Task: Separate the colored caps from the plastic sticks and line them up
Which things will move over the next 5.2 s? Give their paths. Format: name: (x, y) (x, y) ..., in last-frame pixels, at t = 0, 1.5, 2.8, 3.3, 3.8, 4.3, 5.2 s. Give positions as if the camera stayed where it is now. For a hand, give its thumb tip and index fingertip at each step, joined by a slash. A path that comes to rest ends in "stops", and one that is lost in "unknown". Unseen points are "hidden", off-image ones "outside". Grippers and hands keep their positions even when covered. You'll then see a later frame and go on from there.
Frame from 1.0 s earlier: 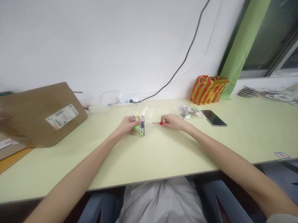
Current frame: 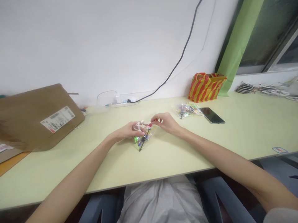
clear plastic bag: (143, 135) (146, 128) (153, 134) (151, 134) (150, 140) (151, 142) (152, 139)
red stick with cap: (150, 125) hidden (146, 137) (145, 137) (144, 145) (144, 144) (145, 140)
green stick with cap: (136, 140) hidden (156, 144) (153, 144) (152, 150) (153, 151) (153, 147)
bunch of colored capped sticks: (143, 139) (146, 127) (153, 137) (153, 137) (152, 143) (153, 144) (154, 141)
left hand: (145, 135)/(150, 128) (147, 126)/(148, 119) (144, 121)/(146, 122) (140, 122)/(142, 123) (149, 127)/(143, 125) (151, 128)/(148, 129) (146, 127)/(144, 129)
right hand: (152, 122)/(151, 124) (149, 121)/(147, 113) (156, 117)/(152, 117) (158, 118)/(155, 120) (150, 121)/(150, 122) (148, 127)/(150, 131) (152, 124)/(153, 126)

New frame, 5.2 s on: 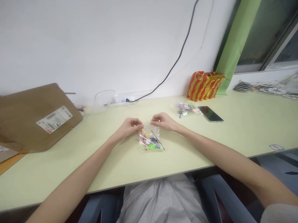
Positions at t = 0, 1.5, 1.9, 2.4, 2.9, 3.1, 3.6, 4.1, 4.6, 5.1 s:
clear plastic bag: (150, 138) (150, 138) (149, 141) (152, 135) (151, 133) (153, 126) (172, 106) (191, 105) (184, 107) (186, 110)
red stick with cap: (144, 139) (144, 143) (143, 144) (146, 139) (144, 137) (146, 127) (167, 109) hidden hidden hidden
green stick with cap: (152, 147) (154, 147) (151, 151) (155, 144) (153, 142) (153, 134) (175, 115) (192, 111) (191, 113) (189, 115)
bunch of colored capped sticks: (153, 140) (152, 140) (152, 143) (154, 137) (153, 135) (155, 128) (174, 109) (190, 106) (189, 108) (187, 111)
left hand: (145, 127)/(143, 128) (146, 128)/(145, 129) (149, 129)/(148, 132) (144, 125)/(143, 127) (142, 123)/(141, 126) (141, 121)/(141, 125) (140, 120)/(140, 125) (140, 120)/(140, 125) (140, 121)/(140, 126) (142, 127)/(144, 123)
right hand: (151, 124)/(152, 126) (151, 123)/(153, 124) (147, 128)/(149, 130) (152, 122)/(153, 124) (154, 119)/(155, 121) (157, 111)/(158, 113) (177, 93)/(179, 96) (195, 97)/(193, 97) (186, 104)/(185, 99) (159, 115)/(155, 110)

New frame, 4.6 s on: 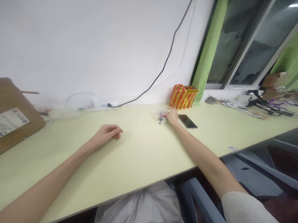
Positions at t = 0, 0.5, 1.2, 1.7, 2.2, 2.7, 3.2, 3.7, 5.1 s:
left hand: (122, 129)/(122, 134) (124, 136)/(127, 131) (123, 140)/(127, 133) stops
right hand: (169, 113)/(168, 108) (143, 123)/(138, 118) (136, 134)/(132, 131) (136, 134)/(132, 131) (136, 134)/(132, 132) (136, 134)/(132, 132) (136, 134)/(132, 132) (136, 134)/(132, 132) (167, 111)/(165, 111)

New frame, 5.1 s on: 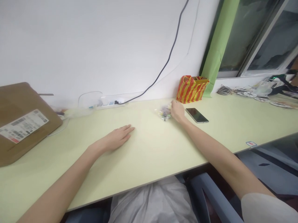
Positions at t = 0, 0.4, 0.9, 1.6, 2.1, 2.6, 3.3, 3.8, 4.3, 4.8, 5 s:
clear plastic bag: (169, 111) (153, 124) (152, 126) (151, 121) (134, 119) (135, 123) (132, 123) (133, 122) (133, 120) (133, 119) (130, 113)
red stick with cap: hidden hidden hidden (151, 125) (134, 124) (134, 125) (133, 126) (134, 125) (141, 122) stops
green stick with cap: hidden hidden hidden hidden (132, 131) hidden hidden hidden (120, 117) (117, 108) (116, 104)
left hand: (130, 136)/(134, 129) (131, 135)/(134, 128) (131, 136)/(134, 129) (135, 136)/(135, 126) (137, 131)/(132, 112) (132, 131)/(138, 119) (131, 128)/(127, 117) (127, 128)/(127, 116) (122, 122)/(132, 112) (120, 124)/(139, 119) (115, 122)/(132, 112)
right hand: (174, 105)/(172, 105) (140, 128)/(137, 126) (140, 134)/(135, 134) (148, 113)/(145, 103) (143, 116)/(145, 104) (148, 120)/(137, 118) (147, 128)/(140, 126) (148, 127)/(141, 121) (149, 127)/(144, 114) (148, 127)/(144, 111) (148, 127)/(144, 111)

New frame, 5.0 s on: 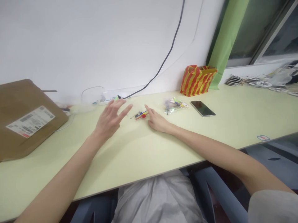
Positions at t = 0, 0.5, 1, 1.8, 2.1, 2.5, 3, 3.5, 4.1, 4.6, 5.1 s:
clear plastic bag: (130, 108) (128, 109) (125, 112) (127, 116) (127, 117) (128, 117) (130, 119) (136, 124) (134, 118) (139, 111) (134, 108)
green stick with cap: (115, 98) (118, 98) (114, 108) (114, 103) hidden hidden hidden (125, 135) (121, 130) (131, 114) (122, 105)
left hand: (117, 117)/(133, 106) (118, 115)/(133, 107) (118, 114)/(127, 102) (117, 111)/(125, 100) (115, 110)/(123, 101) (118, 115)/(125, 101) (127, 117)/(133, 103) (134, 122)/(129, 121) (132, 118)/(126, 107) (132, 117)/(134, 110) (126, 113)/(124, 109)
right hand: (150, 122)/(145, 105) (150, 122)/(144, 107) (150, 122)/(142, 114) (141, 125)/(138, 106) (143, 121)/(134, 113) (146, 115)/(138, 111) (144, 120)/(131, 117) (148, 112)/(139, 107) (148, 106)/(146, 102) (149, 104)/(151, 104) (150, 108)/(147, 111)

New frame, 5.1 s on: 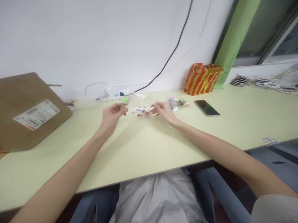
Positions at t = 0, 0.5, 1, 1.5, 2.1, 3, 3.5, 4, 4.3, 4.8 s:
clear plastic bag: (138, 105) (132, 110) (121, 106) (127, 109) (139, 115) (142, 110) (138, 108) (134, 111) stops
green stick with cap: (126, 101) (122, 101) (110, 95) (124, 98) (139, 106) (145, 102) (140, 97) (135, 104) (130, 102) (135, 103)
left hand: (129, 109)/(127, 105) (117, 100)/(119, 103) (99, 95)/(101, 98) (116, 98)/(115, 104) (132, 107)/(131, 106) (139, 114)/(126, 91) (136, 111)/(130, 99) (130, 104)/(130, 104) (127, 103)/(126, 103) (129, 105)/(126, 100)
right hand: (153, 105)/(151, 108) (145, 120)/(143, 120) (144, 124)/(140, 114) (146, 117)/(145, 106) (145, 106)/(144, 107) (147, 97)/(144, 103) (137, 90)/(138, 96) (128, 98)/(130, 101) (129, 101)/(129, 105) (128, 97)/(129, 103)

